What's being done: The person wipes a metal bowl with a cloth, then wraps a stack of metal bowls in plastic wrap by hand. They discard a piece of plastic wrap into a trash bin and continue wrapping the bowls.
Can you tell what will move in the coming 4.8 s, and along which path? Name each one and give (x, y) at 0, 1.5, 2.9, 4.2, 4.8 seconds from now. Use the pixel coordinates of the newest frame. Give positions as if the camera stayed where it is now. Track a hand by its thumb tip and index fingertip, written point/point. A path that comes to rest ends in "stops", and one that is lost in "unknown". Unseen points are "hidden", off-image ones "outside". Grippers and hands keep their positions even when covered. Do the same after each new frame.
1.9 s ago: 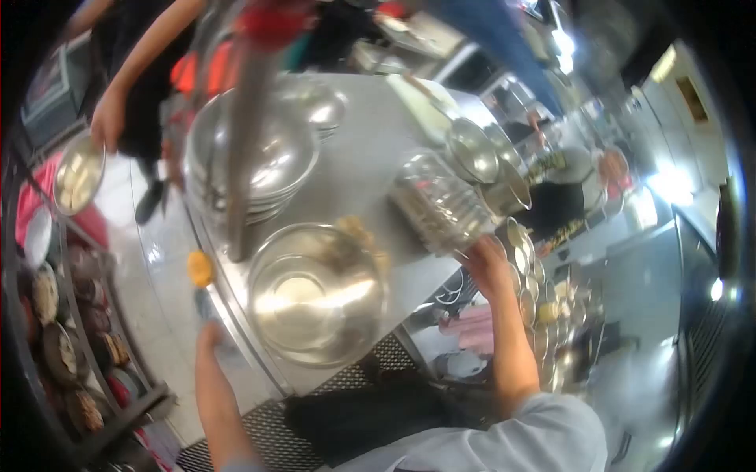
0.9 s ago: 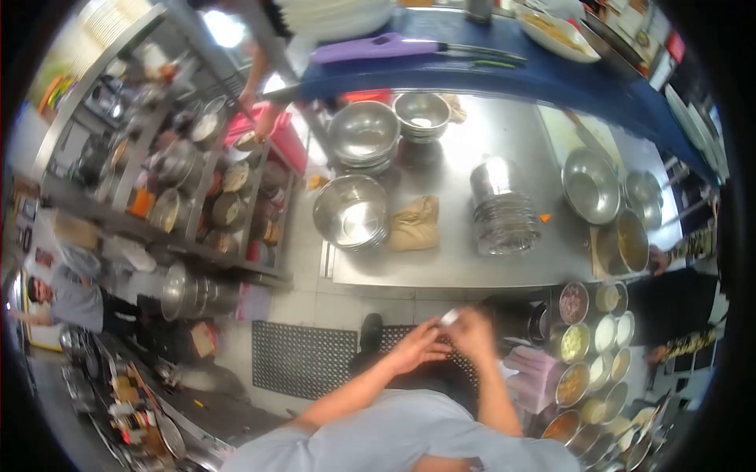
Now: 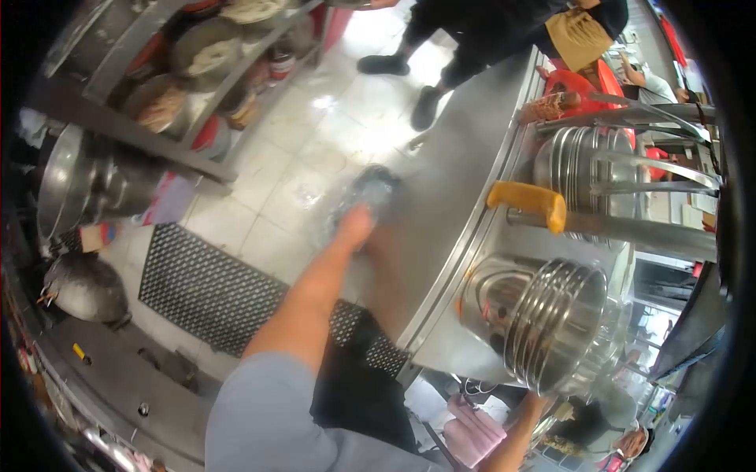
stack of nested metal bowls: (597, 348) (594, 357) (586, 357) (580, 364) (578, 351)
left hand: (364, 223)/(366, 214) (603, 379)/(605, 359) (594, 370)/(598, 352) (595, 373)/(599, 354) (595, 383)/(598, 374)
right hand: (539, 368)/(547, 367) (590, 378)/(591, 370) (594, 393)/(593, 376) (579, 409)/(582, 396) (589, 372)/(596, 356)

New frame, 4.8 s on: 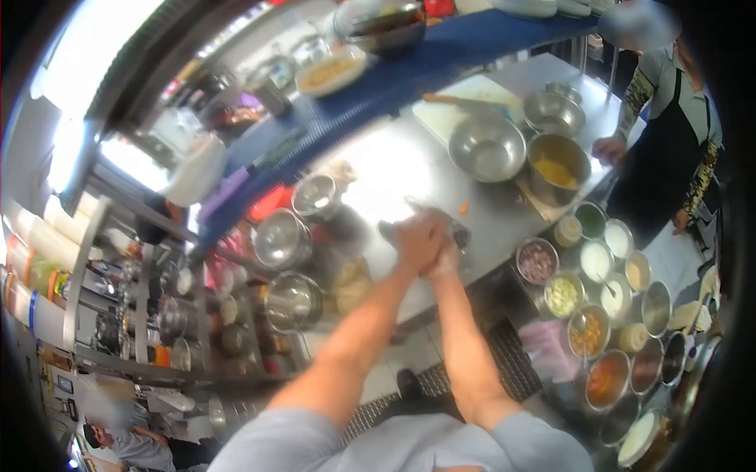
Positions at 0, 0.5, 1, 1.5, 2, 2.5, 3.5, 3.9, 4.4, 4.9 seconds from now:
stack of nested metal bowls: (430, 234) (422, 228) (423, 224) (426, 228) (404, 247) (386, 241) (377, 246) stops
left hand: (441, 229)/(443, 218) (444, 230)/(443, 218) (443, 228)/(443, 215) (442, 228)/(438, 215) (412, 241)/(413, 227) (397, 247)/(397, 230) unknown
right hand: (446, 226)/(430, 217) (453, 228)/(436, 222) (452, 228)/(433, 229) (442, 244)/(433, 245) (417, 232)/(413, 226) (400, 236)/(395, 232) unknown

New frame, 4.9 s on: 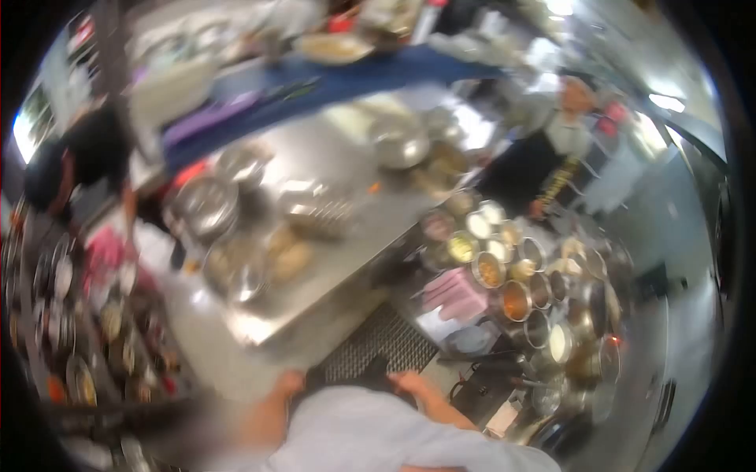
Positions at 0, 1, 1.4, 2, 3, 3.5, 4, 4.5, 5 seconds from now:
stack of nested metal bowls: (315, 208) (331, 199) (359, 211) (357, 217) (355, 230) (336, 226) stops
clear plastic wrap sheet: hidden hidden hidden (373, 239) (377, 253) (365, 266) (355, 268) (360, 268) (360, 265)
left hand: (303, 386)/(301, 389) (326, 186)/(324, 178) (370, 192)/(371, 188) (363, 198)/(363, 195) (361, 211)/(359, 203) (319, 235)/(309, 235) (318, 254)/(314, 259) (327, 245)/(320, 256) (323, 244)/(319, 253)
right hand: (390, 380)/(392, 383) (357, 197)/(348, 205) (371, 209)/(357, 202) (375, 228)/(370, 222) (354, 250)/(352, 256) (396, 228)/(394, 226) (370, 228)/(375, 228) stops

